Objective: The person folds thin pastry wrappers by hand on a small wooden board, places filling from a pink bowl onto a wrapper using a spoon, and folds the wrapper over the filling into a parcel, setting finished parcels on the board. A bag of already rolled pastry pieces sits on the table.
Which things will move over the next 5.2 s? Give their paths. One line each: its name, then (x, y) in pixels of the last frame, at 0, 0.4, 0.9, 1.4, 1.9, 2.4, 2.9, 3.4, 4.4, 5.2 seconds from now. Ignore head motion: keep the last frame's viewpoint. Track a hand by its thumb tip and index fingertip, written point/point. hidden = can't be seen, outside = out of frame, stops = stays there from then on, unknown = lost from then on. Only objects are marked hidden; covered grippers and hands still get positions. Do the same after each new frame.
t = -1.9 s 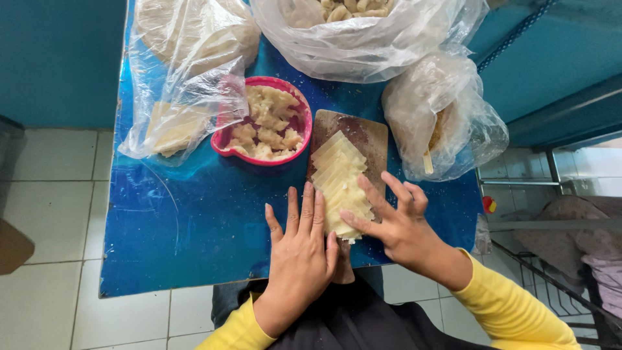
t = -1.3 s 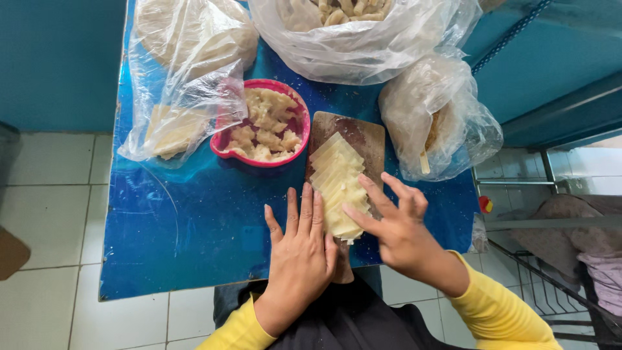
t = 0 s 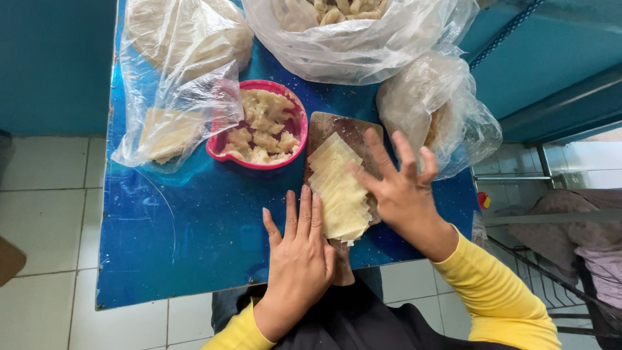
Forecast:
small white plastic spoon: (423, 158) (423, 158) (423, 158) (430, 140) (431, 125) (450, 134) (373, 204) (367, 206) (463, 144) (440, 150)
thin pale pastry wrapper: (346, 219) (346, 219) (346, 219) (346, 219) (346, 219) (346, 219) (352, 206) stops
left hand: (329, 244)/(312, 195) (333, 246)/(318, 200) (344, 274)/(329, 213) (319, 233)/(305, 204) (318, 208)/(311, 203) (314, 205)/(311, 200) (318, 214)/(324, 207) (329, 208)/(326, 191) (334, 209)/(331, 188) (337, 214)/(337, 189)
right hand: (377, 181)/(351, 165) (386, 198)/(351, 182) (413, 169)/(431, 156) (421, 150)/(433, 141) (424, 124)/(425, 120) (475, 136)/(461, 132) (395, 206)/(380, 202) (378, 224)/(374, 214) (476, 152)/(472, 151) (365, 218)/(361, 208)

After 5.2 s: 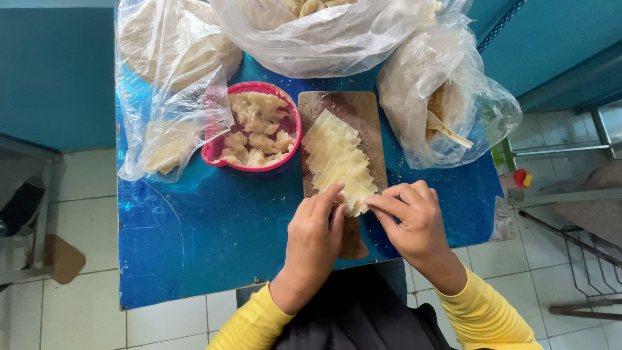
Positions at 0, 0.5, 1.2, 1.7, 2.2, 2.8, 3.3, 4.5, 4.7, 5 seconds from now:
thin pale pastry wrapper: (355, 201) (351, 204) (344, 204) (343, 197) (344, 199) (349, 199) (346, 197) (346, 191) (345, 190) (345, 184)
left hand: (342, 208)/(339, 182) (343, 211)/(348, 191) (334, 220)/(342, 202) (332, 197)/(333, 193) (340, 198)/(339, 191) (339, 208)/(340, 205) (337, 203)/(341, 200) (332, 201)/(340, 190) (330, 200)/(337, 190) (334, 195)/(339, 187)
right hand: (374, 209)/(368, 200) (359, 208)/(360, 192) (354, 207)/(351, 201) (351, 197)/(354, 195) (356, 206)/(352, 198) (354, 199)/(356, 189) (357, 199)/(349, 194) (354, 190)/(350, 186) (352, 193)/(348, 187) (356, 187)/(348, 179)

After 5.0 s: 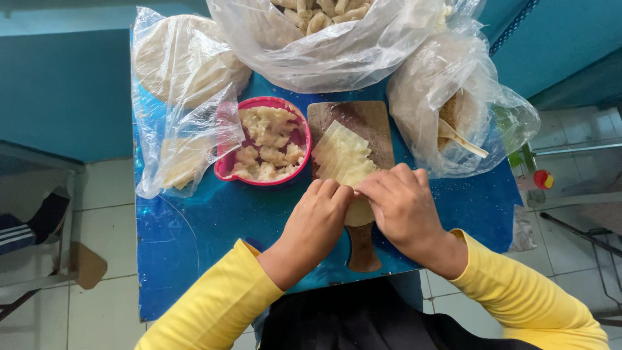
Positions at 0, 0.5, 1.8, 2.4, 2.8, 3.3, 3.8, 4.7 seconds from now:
small white plastic spoon: (462, 141) (462, 141) (459, 129) (484, 136) (392, 196) (377, 212) (491, 132) (463, 140)
thin pale pastry wrapper: (356, 193) (356, 177) hidden hidden hidden hidden hidden hidden
left hand: (345, 205)/(350, 197) (345, 200)/(341, 179) (342, 205)/(330, 198) (346, 202)/(338, 197) (340, 208)/(330, 197) (344, 205)/(337, 202) (351, 208)/(351, 192) (350, 213)/(356, 196)
right hand: (368, 197)/(359, 189) (366, 178)/(358, 160) (451, 134)/(456, 122) (526, 136)/(513, 134) (424, 197)/(408, 195) (388, 235)/(384, 224) (508, 135)/(502, 136) (381, 215)/(373, 205)

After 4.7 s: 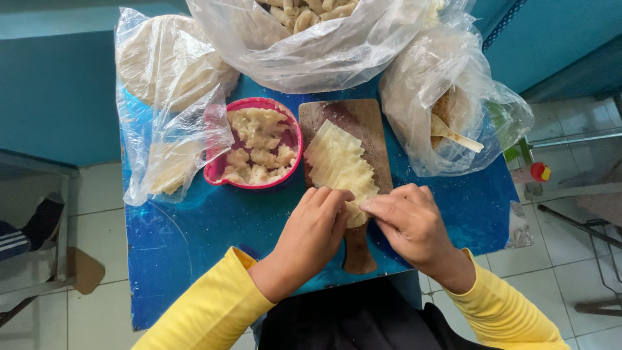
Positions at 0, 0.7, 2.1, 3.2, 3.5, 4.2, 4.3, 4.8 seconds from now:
thin pale pastry wrapper: (356, 208) (354, 211) (350, 203) (348, 190) (348, 185) (348, 165) (353, 142) hidden
left hand: (344, 214)/(350, 196) (353, 233)/(345, 215) (345, 208)/(346, 204) (330, 199)/(341, 190) (330, 197)/(335, 188) (340, 191)/(334, 174) (341, 192)/(332, 180) (342, 196)/(329, 192)
right hand: (375, 214)/(367, 205) (366, 218)/(360, 206) (362, 209)/(355, 197) (359, 189)/(356, 184) (362, 189)/(355, 183) (359, 164)/(346, 147) (372, 144)/(363, 129) (437, 76)/(446, 51)

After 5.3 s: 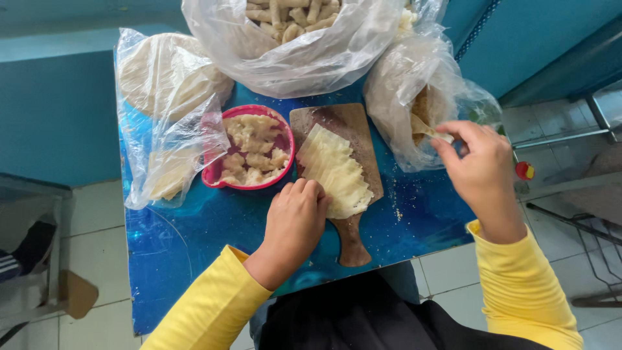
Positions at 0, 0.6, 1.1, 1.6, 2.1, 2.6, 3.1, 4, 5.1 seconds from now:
small white plastic spoon: (433, 133) (447, 124) (389, 184) (361, 204) (434, 112) (433, 122) (462, 138) (460, 146) (434, 136)
left hand: (329, 199)/(318, 198) (329, 203)/(322, 201) (328, 204)/(317, 204) (323, 212)/(314, 208) (322, 209)/(319, 203) (322, 211)/(316, 211) (328, 208)/(326, 199) (330, 204)/(332, 190) (341, 207)/(339, 203)
right hand: (433, 142)/(441, 128) (479, 120)/(469, 120) (422, 180)/(410, 176) (381, 221)/(370, 214) (446, 117)/(444, 119) (451, 118)/(444, 118) (497, 137)/(486, 135) (486, 158)/(474, 155) (360, 201)/(366, 194)

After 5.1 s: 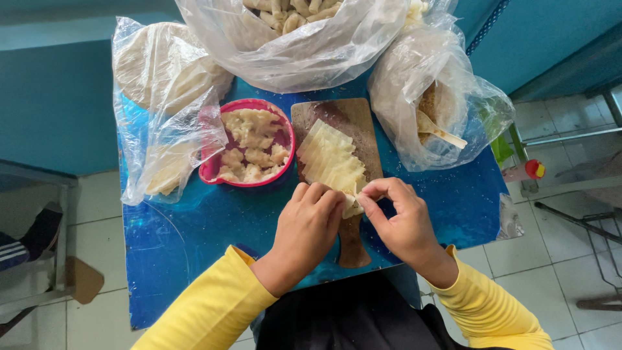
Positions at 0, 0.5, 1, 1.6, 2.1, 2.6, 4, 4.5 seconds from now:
thin pale pastry wrapper: (352, 202) (351, 203) (351, 197) (348, 193) (344, 194) (342, 193) (330, 172) (351, 169)
left hand: (342, 205)/(340, 201) (340, 209)/(344, 201) (342, 206)/(343, 201) (335, 196)/(337, 194) (333, 197)/(335, 191) (330, 203)/(335, 193) (328, 187)/(323, 162) (340, 184)/(344, 170)
right hand: (362, 199)/(369, 192) (357, 205)/(360, 196) (361, 194)/(358, 191) (352, 192)/(357, 182) (355, 193)/(349, 189) (351, 194)/(347, 187) (356, 177)/(333, 159) (359, 172)/(350, 158)

